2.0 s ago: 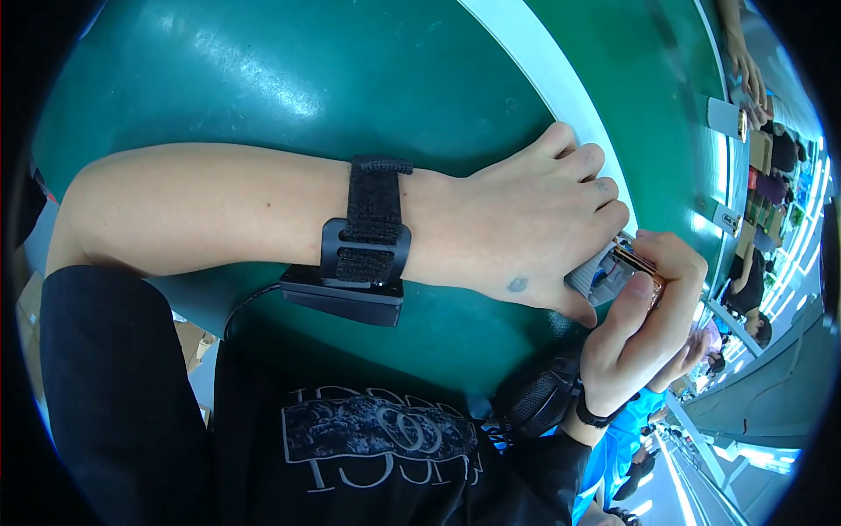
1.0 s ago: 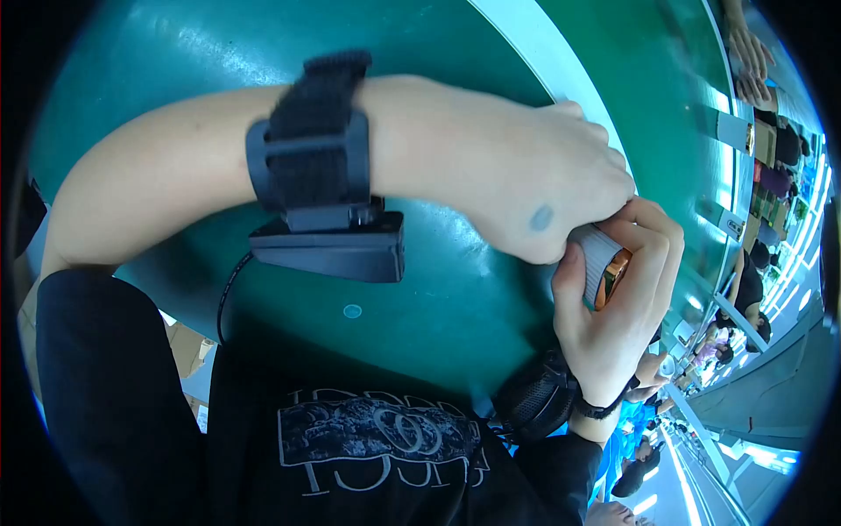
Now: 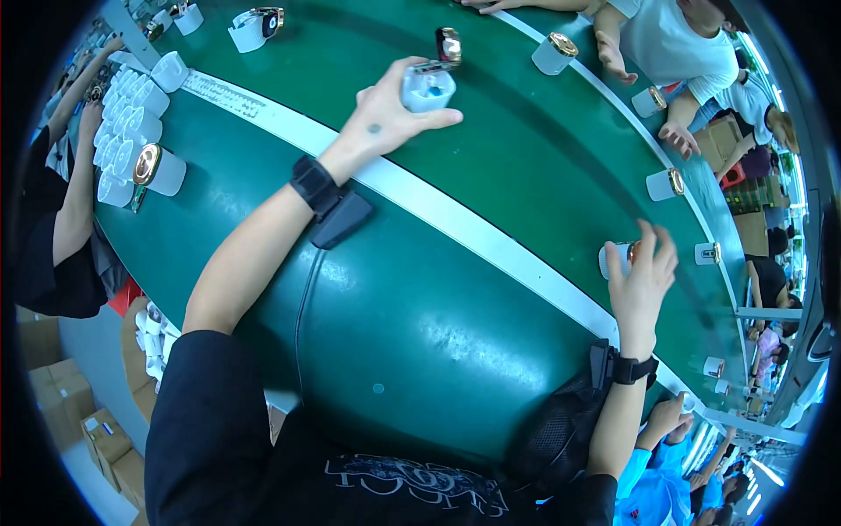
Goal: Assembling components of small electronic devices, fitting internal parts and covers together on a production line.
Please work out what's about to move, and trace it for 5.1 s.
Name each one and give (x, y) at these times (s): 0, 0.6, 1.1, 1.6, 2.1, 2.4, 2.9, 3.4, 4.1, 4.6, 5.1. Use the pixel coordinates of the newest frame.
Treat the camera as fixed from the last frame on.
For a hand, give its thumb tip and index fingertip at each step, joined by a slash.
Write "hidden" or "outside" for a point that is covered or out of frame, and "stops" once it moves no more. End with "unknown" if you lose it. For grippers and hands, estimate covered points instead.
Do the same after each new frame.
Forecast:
white ribbed device with rose-gold lid: (616, 259) (636, 271) (636, 271) (636, 271) (636, 271) (636, 271) hidden hidden hidden hidden hidden
white ribbed device with rose-gold lid: (430, 85) (512, 265) (519, 296) (521, 310) (514, 342) (513, 323) (523, 297) (529, 297) (498, 297) (519, 287) (516, 281)
left hand: (448, 113)/(415, 63) (502, 302)/(528, 240) (500, 325)/(534, 267) (497, 338)/(537, 290) (490, 361)/(527, 327) (496, 344)/(527, 309) (524, 317)/(532, 288) (523, 319)/(521, 296) (493, 333)/(520, 273) (499, 319)/(520, 260) (500, 314)/(524, 253)
right hand: (622, 248)/(643, 223) (555, 271)/(543, 242) (561, 315)/(559, 283) (536, 345)/(568, 289) (522, 379)/(549, 324) (548, 319)/(544, 300) (573, 281)/(552, 274) (534, 309)/(561, 276) (578, 303)/(529, 285) (554, 332)/(554, 288) (571, 305)/(566, 279)

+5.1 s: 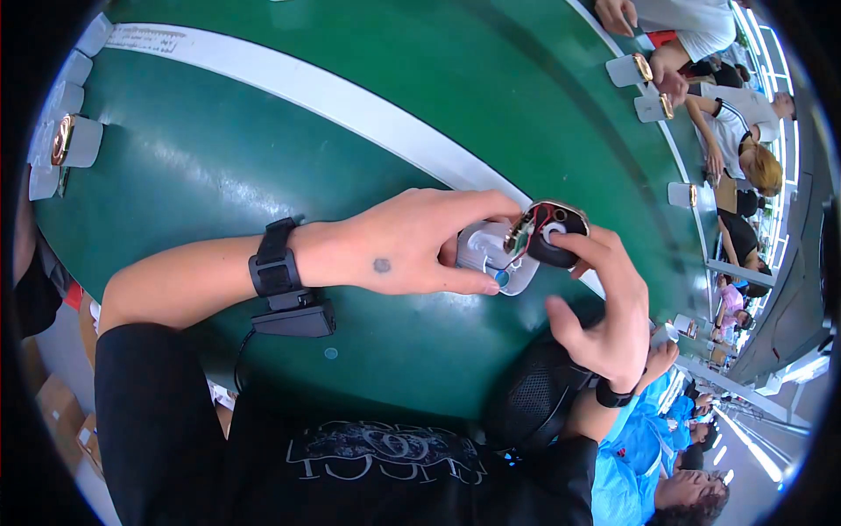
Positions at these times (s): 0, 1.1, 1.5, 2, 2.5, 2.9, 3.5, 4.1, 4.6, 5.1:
white ribbed device with rose-gold lid: (505, 252) (497, 258) (492, 255) (490, 255) (479, 253) (478, 257) (481, 260) (464, 233) (457, 191) (515, 181)
white ribbed device with rose-gold lid: outside outside outside outside outside outside outside outside outside (387, 5)
left hand: (486, 292)/(514, 217) (493, 293)/(525, 225) (496, 292)/(526, 224) (491, 291)/(524, 225) (486, 287)/(518, 225) (485, 279)/(508, 242) (496, 282)/(492, 249) (495, 252)/(441, 256) (379, 86)/(374, 27) (379, 40)/outside
right hand: (567, 283)/(567, 256) (589, 290)/(586, 273) (571, 289)/(573, 266) (558, 255)/(585, 214) (510, 288)/(550, 214) (501, 277)/(547, 223) (493, 274)/(537, 223) (478, 272)/(500, 204) (520, 157)/(508, 141) (575, 130)/(491, 127)

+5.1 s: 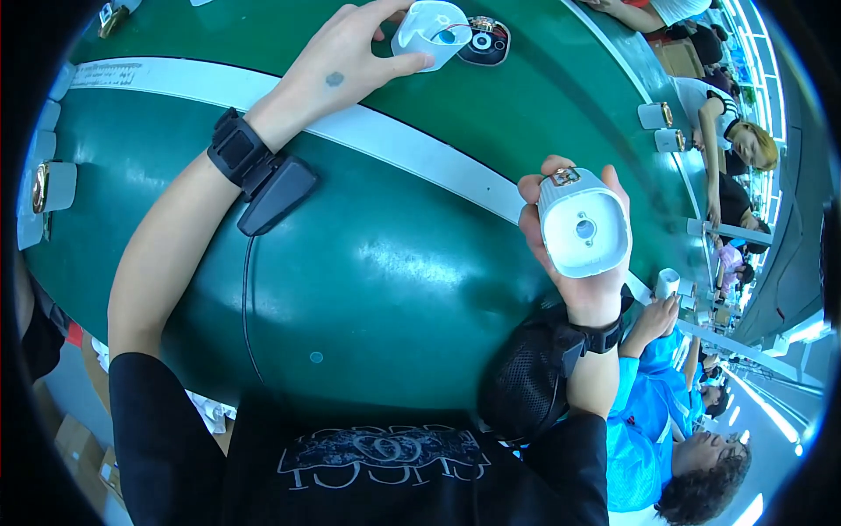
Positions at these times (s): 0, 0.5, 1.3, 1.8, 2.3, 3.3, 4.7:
white ribbed device with rose-gold lid: (582, 224) (609, 225) (584, 239) (590, 162) (578, 130) stops
white ribbed device with rose-gold lid: (439, 36) (450, 69) (463, 87) (463, 141) (468, 154) (492, 212) (453, 168)
left hand: (427, 68)/(416, 13) (427, 98)/(437, 30) (437, 113)/(449, 50) (437, 168)/(458, 109) (428, 185)/(460, 122) (467, 235)/(491, 176) (431, 212)/(458, 144)
right hand: (610, 164)/(544, 162) (643, 176)/(589, 164) (629, 174)/(554, 175) (602, 158)/(610, 145) (503, 208)/(514, 139) (586, 142)/(502, 190) (534, 157)/(494, 126)

